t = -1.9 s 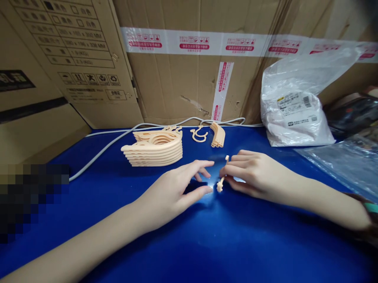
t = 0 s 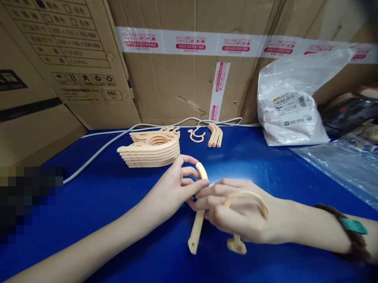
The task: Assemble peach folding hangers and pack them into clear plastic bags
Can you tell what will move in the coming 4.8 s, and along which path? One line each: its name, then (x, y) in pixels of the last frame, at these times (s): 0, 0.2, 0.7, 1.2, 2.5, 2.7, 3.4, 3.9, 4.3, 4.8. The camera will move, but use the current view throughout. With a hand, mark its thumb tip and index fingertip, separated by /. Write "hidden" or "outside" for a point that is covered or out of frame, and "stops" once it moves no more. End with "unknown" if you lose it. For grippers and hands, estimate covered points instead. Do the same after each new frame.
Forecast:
peach hanger hook: (239, 198) (242, 152) (231, 155) (218, 156) (230, 148) (227, 149) (227, 151) (226, 153) (229, 154) (230, 155)
peach curved hanger arm: (200, 212) (193, 196) (194, 168) (192, 174) (195, 176) (193, 178) (193, 177) (192, 180) (193, 180) (181, 178)
left hand: (212, 179)/(198, 165) (205, 172)/(195, 159) (197, 170)/(199, 156) (200, 176)/(203, 159) (204, 179)/(210, 167) (206, 182)/(213, 171) (205, 182)/(214, 170) (203, 187)/(215, 175) (202, 185)/(214, 176) (203, 185)/(209, 173)
right hand: (214, 219)/(220, 231) (225, 181)/(212, 168) (223, 160)/(209, 164) (216, 162)/(218, 151) (220, 156)/(221, 153) (220, 159)/(221, 153) (221, 159)/(223, 160) (219, 162)/(224, 163) (218, 165)/(227, 165) (217, 164)/(211, 143)

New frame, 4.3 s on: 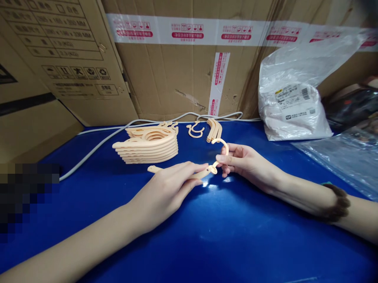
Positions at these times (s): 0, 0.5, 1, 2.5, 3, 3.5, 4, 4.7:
peach hanger hook: (226, 149) (228, 150) (227, 152) (201, 151) (201, 151) (201, 152) (202, 152) (206, 155)
peach curved hanger arm: (189, 176) (177, 173) (177, 173) (174, 199) (175, 201) stops
peach curved hanger arm: hidden hidden hidden (219, 130) (232, 126) (230, 168) (230, 160) (219, 179)
left hand: (199, 181)/(210, 171) (200, 181)/(206, 169) (197, 180)/(207, 168) (204, 169)/(203, 174) (204, 169)/(203, 171) (204, 170)/(203, 170) (205, 170)/(205, 171) (208, 171)/(215, 176)
right hand: (215, 160)/(224, 160) (214, 160)/(209, 138) (214, 161)/(208, 138) (214, 129)/(220, 127) (232, 128)/(230, 128) (227, 151)/(225, 169) (227, 170)/(232, 174) (223, 183)/(219, 179)

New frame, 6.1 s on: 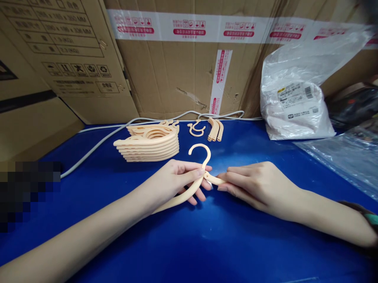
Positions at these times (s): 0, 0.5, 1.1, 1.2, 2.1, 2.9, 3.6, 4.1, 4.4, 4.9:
peach hanger hook: (208, 152) (210, 153) (213, 156) (216, 158) (213, 156) (219, 154) (220, 163) (221, 164) (221, 164) (218, 161)
peach curved hanger arm: (178, 200) (180, 201) (190, 185) (193, 187) (187, 189) (221, 192) (226, 179) stops
peach curved hanger arm: (219, 182) (220, 181) (229, 177) (230, 175) (220, 153) (223, 146) (219, 154) (219, 157) (222, 156) (221, 155)
left hand: (209, 172)/(216, 172) (208, 173)/(216, 176) (212, 177)/(208, 195) (213, 183)/(209, 195) (214, 187)/(202, 198) (211, 197)/(210, 193) (204, 180)/(204, 178) (203, 181)/(206, 180) (201, 183)/(206, 181) (199, 182)/(205, 180)
right hand: (222, 187)/(223, 188) (222, 187)/(218, 185) (224, 183)/(224, 177) (224, 184)/(224, 177) (227, 177)/(214, 168) (235, 164)/(237, 167) (237, 159)/(230, 163) (234, 158)/(229, 162) (221, 136)/(217, 138) (168, 116)/(161, 118)

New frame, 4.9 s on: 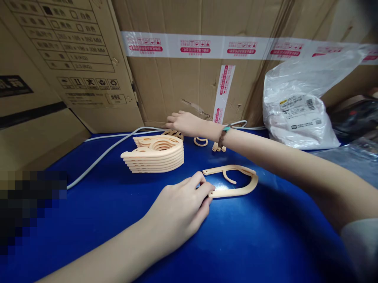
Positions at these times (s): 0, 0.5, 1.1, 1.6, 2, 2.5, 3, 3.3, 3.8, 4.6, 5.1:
peach curved hanger arm: (236, 192) (236, 192) (236, 192) (236, 192) (237, 192) (237, 192) (238, 193) (237, 196) (224, 198) stops
peach hanger extension piece: hidden hidden hidden hidden (174, 132) (178, 127) (206, 124) (211, 181) (204, 185) (204, 206) (204, 206)
peach hanger extension piece: hidden hidden hidden hidden (172, 132) (175, 127) (203, 123) (209, 178) (202, 183) (198, 178) (198, 177)
left hand: (208, 197)/(213, 194) (208, 197)/(213, 195) (209, 196)/(212, 196) (209, 197)/(211, 198) (209, 196)/(213, 196) (210, 196)/(213, 196) (214, 202)/(219, 196) (215, 185)/(217, 171) (215, 186)/(215, 183) (195, 179)/(203, 181) (198, 180)/(203, 179)
right hand: (174, 126)/(166, 129) (173, 134)/(163, 134) (174, 133)/(166, 133) (174, 129)/(171, 132) (175, 128)/(174, 131) (184, 120)/(182, 123) (230, 116)/(216, 114) (244, 176)/(218, 172) (233, 195)/(211, 187) (233, 201)/(224, 202) (234, 203)/(223, 203)

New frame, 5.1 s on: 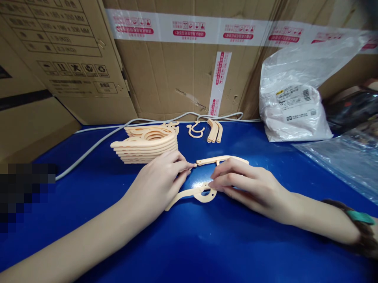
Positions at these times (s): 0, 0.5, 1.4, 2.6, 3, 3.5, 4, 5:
peach hanger hook: (218, 164) (218, 163) (218, 164) (225, 161) stops
peach curved hanger arm: (221, 158) (222, 158) (223, 158) (231, 150) (233, 148) (229, 152) stops
peach hanger extension piece: (194, 193) (197, 192) (195, 175) (194, 183) (198, 185) (201, 184) (203, 187) (197, 191)
peach hanger extension piece: (189, 166) (172, 167) stops
left hand: (189, 169)/(195, 169) (213, 198)/(206, 186) (202, 175)/(195, 182) (199, 181)/(197, 188) (203, 188)/(194, 190) (202, 184)/(193, 187) (205, 187)/(195, 186) (201, 188)/(192, 194)
right hand: (223, 189)/(213, 190) (224, 189)/(216, 193) (217, 193)/(219, 192) (220, 191)/(215, 184) (222, 188)/(215, 182) (222, 189)/(212, 183) stops

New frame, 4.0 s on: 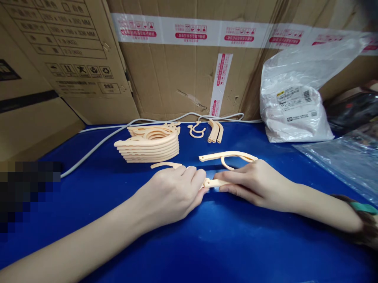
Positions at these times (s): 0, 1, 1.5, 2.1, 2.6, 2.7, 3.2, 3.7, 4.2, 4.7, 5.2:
peach hanger hook: (223, 162) (224, 161) (224, 160) (218, 158) (219, 160) (220, 161) (218, 157) (219, 152) (219, 153) (219, 153) (217, 158)
peach curved hanger arm: (217, 183) (216, 185) (216, 186) (219, 177) (225, 179) (227, 183) (226, 197) (224, 192) (224, 194) (226, 190) (225, 190)
peach curved hanger arm: (228, 153) (230, 151) (229, 150) (221, 150) (222, 152) (222, 153) (221, 149) (220, 145) (221, 145) (221, 145) (219, 150)
peach hanger extension piece: (203, 185) (197, 189) (198, 190) (195, 183) (195, 184) (196, 188) (177, 161) (214, 179) (217, 181) (221, 186) (217, 188)
left hand: (206, 185)/(196, 185) (201, 186)/(193, 192) (201, 188)/(191, 196) (197, 181)/(191, 184) (196, 183)/(191, 185) (197, 189)/(192, 193) (196, 203)/(194, 207) (194, 188)/(207, 191) (209, 204)/(208, 195) (206, 196)/(212, 193) (202, 192)/(211, 191)
right hand: (223, 188)/(212, 183) (222, 190)/(213, 184) (223, 190)/(214, 185) (230, 170)/(225, 167) (230, 162)/(226, 164) (231, 163)/(226, 165) (230, 165)/(222, 163) (230, 162)/(221, 158) (229, 161)/(223, 157) (229, 162)/(222, 158) (228, 167)/(220, 162)

